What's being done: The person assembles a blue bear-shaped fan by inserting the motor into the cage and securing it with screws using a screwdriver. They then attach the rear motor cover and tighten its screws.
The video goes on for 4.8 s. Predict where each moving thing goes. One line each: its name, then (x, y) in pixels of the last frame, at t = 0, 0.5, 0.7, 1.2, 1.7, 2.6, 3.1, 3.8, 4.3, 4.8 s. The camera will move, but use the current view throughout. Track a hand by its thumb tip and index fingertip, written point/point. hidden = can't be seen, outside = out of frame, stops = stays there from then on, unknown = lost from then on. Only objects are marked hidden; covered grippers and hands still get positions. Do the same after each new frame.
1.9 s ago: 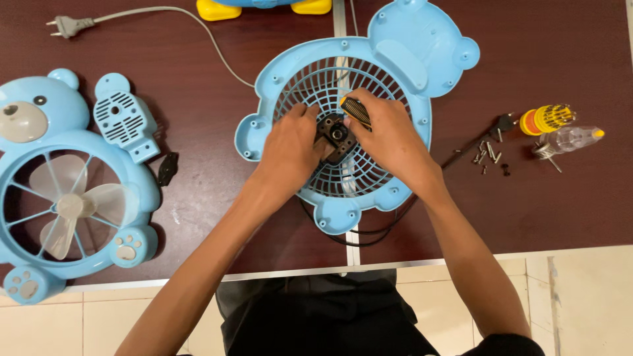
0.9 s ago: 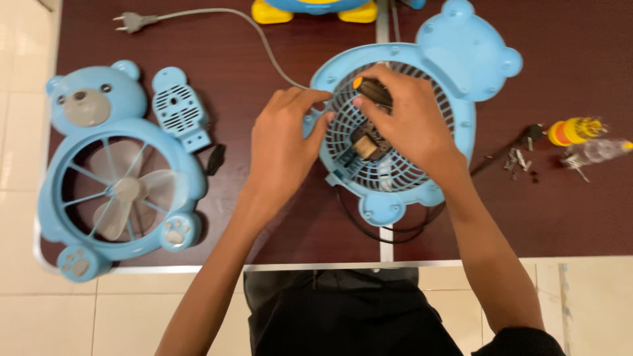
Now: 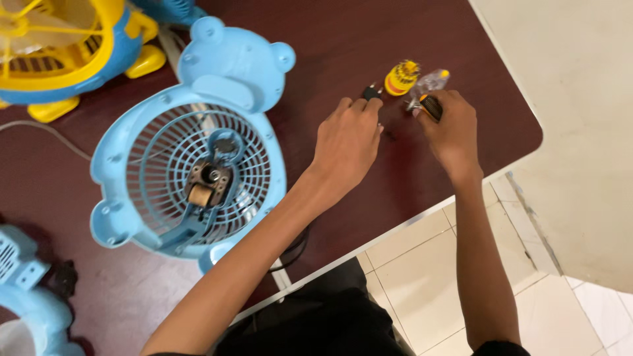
black and orange screwdriver: (431, 106) (432, 114) (434, 116) (444, 121) (430, 117) (296, 138) (269, 152) (257, 154) (245, 153) (240, 154)
silver motor rotor with shaft: (412, 105) (414, 106) (413, 106) (416, 117) (380, 112) (244, 147) (222, 164) (211, 170) (205, 170) (205, 173)
small black spacer ring: hidden hidden hidden (386, 123) (358, 105) (222, 153) (208, 171) (198, 177) hidden hidden
left hand: (376, 127)/(375, 110) (374, 139)/(387, 128) (373, 137)/(387, 129) (383, 126)/(388, 122) (359, 110)/(359, 100) (221, 164)/(222, 146) (207, 182)/(205, 165) (201, 184)/(197, 167) (194, 182)/(195, 172) (197, 184)/(197, 175)
right hand: (415, 111)/(425, 98) (424, 115)/(430, 113) (425, 115)/(431, 116) (430, 118)/(435, 120) (401, 112)/(403, 112) (257, 138)/(270, 136) (231, 155)/(245, 153) (221, 158)/(233, 163) (214, 158)/(225, 166) (210, 160)/(225, 168)

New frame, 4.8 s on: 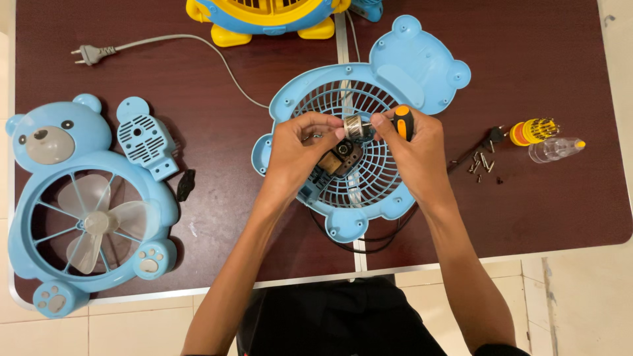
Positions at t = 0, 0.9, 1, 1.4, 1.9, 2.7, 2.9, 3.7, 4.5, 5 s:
black and orange screwdriver: (403, 123) (400, 126) (403, 124) (409, 125) (414, 124) (439, 128) (426, 138) (421, 150) (419, 149) (440, 119)
silver motor rotor with shaft: (353, 127) (353, 128) (358, 127) (361, 127) (365, 124) (398, 132) (397, 138) (403, 164) (399, 175) (397, 136)
small black spacer ring: hidden hidden hidden hidden hidden (370, 119) (393, 120) (401, 138) (388, 150) (409, 104)
left hand: (343, 133)/(342, 126) (340, 134)/(341, 127) (344, 132)/(345, 125) (348, 130)/(344, 127) (351, 124)/(347, 122) (367, 124)/(369, 111) (389, 125)/(391, 111) (390, 142)/(400, 130) (379, 156)/(386, 142) (404, 152)/(396, 120)
right hand: (374, 117)/(376, 129) (373, 121)/(374, 134) (374, 119)/(376, 132) (380, 121)/(377, 129) (386, 117)/(380, 126) (408, 113)/(414, 120) (398, 127)/(400, 125) (392, 151)/(393, 143) (386, 155)/(396, 146) (406, 109)/(407, 104)

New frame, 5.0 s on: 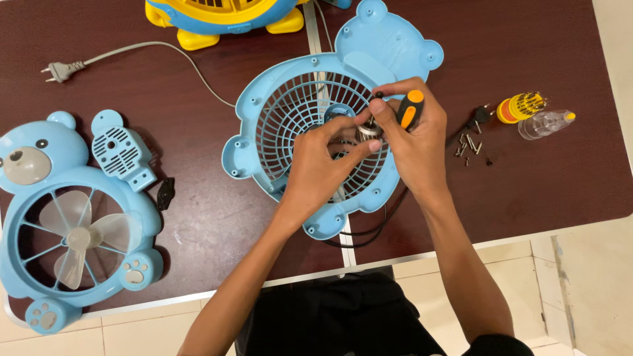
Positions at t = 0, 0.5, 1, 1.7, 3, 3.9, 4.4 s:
black and orange screwdriver: (410, 109) (405, 120) (421, 120) (497, 135) (485, 155) (488, 150) (515, 141)
silver motor rotor with shaft: (369, 130) (357, 120) (365, 121) (425, 120) (473, 126) (462, 128) (453, 132)
small black spacer ring: (378, 96) (363, 113) (372, 116) (428, 117) (464, 124) hidden hidden
small black spacer ring: (489, 162) (489, 162) (489, 162) hidden hidden hidden (513, 132)
left hand: (377, 146)/(368, 113) (367, 139)/(357, 109) (372, 137)/(359, 107) (427, 138)/(420, 107) (478, 138)/(468, 116) (462, 143)/(458, 115) (453, 148)/(451, 117)
right hand: (374, 102)/(377, 96) (367, 114)/(363, 110) (381, 118)/(387, 117) (471, 129)/(471, 129) (478, 160)/(487, 149) (479, 152)/(487, 146) (487, 136)/(497, 129)

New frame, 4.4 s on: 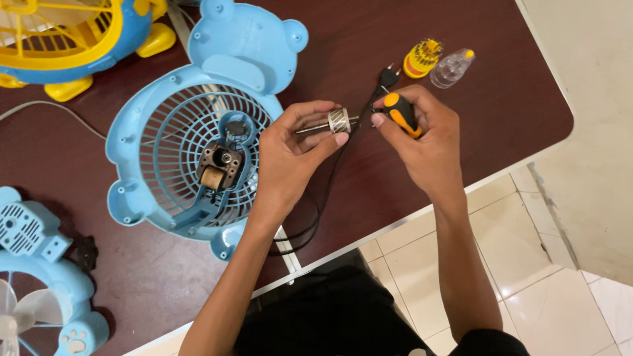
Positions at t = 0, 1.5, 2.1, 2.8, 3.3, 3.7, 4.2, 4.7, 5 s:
black and orange screwdriver: (402, 114) (300, 147) (288, 143) (283, 141) (277, 147) (272, 152) (270, 165) stops
silver motor rotor with shaft: (338, 121) (253, 154) (239, 156) (236, 162) (231, 163) (225, 167) (225, 175) (223, 172) (221, 171)
small black spacer ring: (377, 111) (245, 156) (230, 152) (232, 159) (227, 159) (219, 163) (218, 171) (217, 166) (215, 164)
left hand: (343, 137)/(334, 106) (259, 171)/(248, 139) (247, 174)/(228, 144) (240, 179)/(224, 151) (233, 177)/(214, 147) (232, 182)/(212, 153) (232, 189)/(211, 163) (233, 184)/(210, 161) (231, 182)/(208, 159)
right hand: (375, 115)/(382, 106) (271, 151)/(277, 139) (261, 149)/(260, 132) (259, 158)/(255, 147) (251, 160)/(247, 150) (243, 165)/(244, 148) (242, 173)/(237, 158) (239, 166)/(239, 155) (240, 161)/(237, 152)

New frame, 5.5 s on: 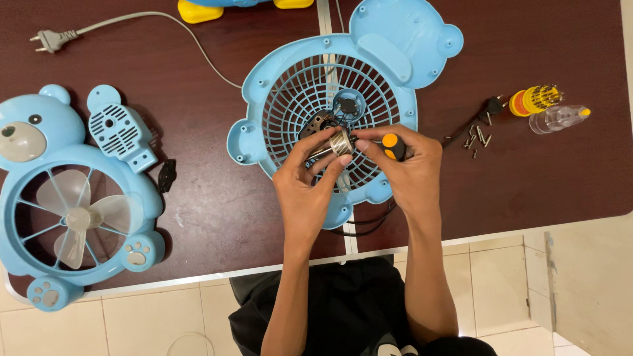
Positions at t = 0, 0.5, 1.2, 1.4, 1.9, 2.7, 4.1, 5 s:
black and orange screwdriver: (394, 146) (393, 136) (385, 133) (388, 140) (389, 143) (393, 149) (382, 149) (375, 148)
silver motor rotor with shaft: (340, 143) (337, 143) (339, 145) (340, 147) (343, 151) (347, 154) (339, 147) (332, 146)
small black spacer ring: (353, 139) (353, 139) (355, 140) (357, 143) (359, 149) (362, 152) hidden hidden
left hand: (348, 158)/(334, 129) (345, 158)/(330, 128) (346, 159)/(332, 132) (347, 161)/(335, 135) (347, 163)/(337, 137) (352, 169)/(343, 138) (343, 162)/(336, 130) (337, 160)/(329, 129)
right hand: (359, 143)/(361, 131) (357, 141)/(358, 135) (357, 146)/(360, 133) (360, 149)/(362, 136) (359, 154)/(366, 138) (364, 160)/(366, 146) (352, 151)/(358, 138) (347, 151)/(351, 140)

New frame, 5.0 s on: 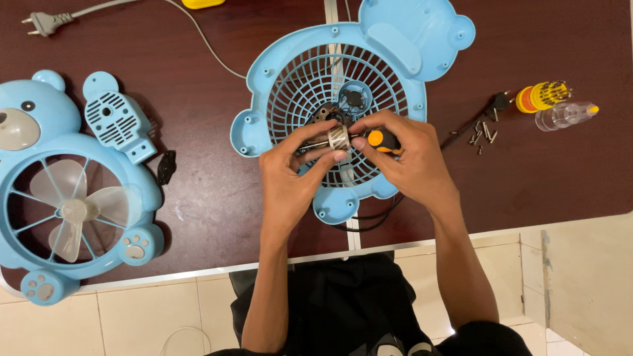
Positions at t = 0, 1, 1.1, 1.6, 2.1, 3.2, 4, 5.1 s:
black and orange screwdriver: (383, 140) (376, 139) (377, 138) (371, 136) (373, 135) (370, 141) (365, 143) (374, 122)
left hand: (343, 153)/(336, 120) (338, 153)/(333, 121) (339, 154)/(334, 122) (336, 150)/(331, 119) (339, 154)/(334, 122) (340, 155)/(335, 124) (334, 149)/(330, 132) (348, 153)/(343, 117)

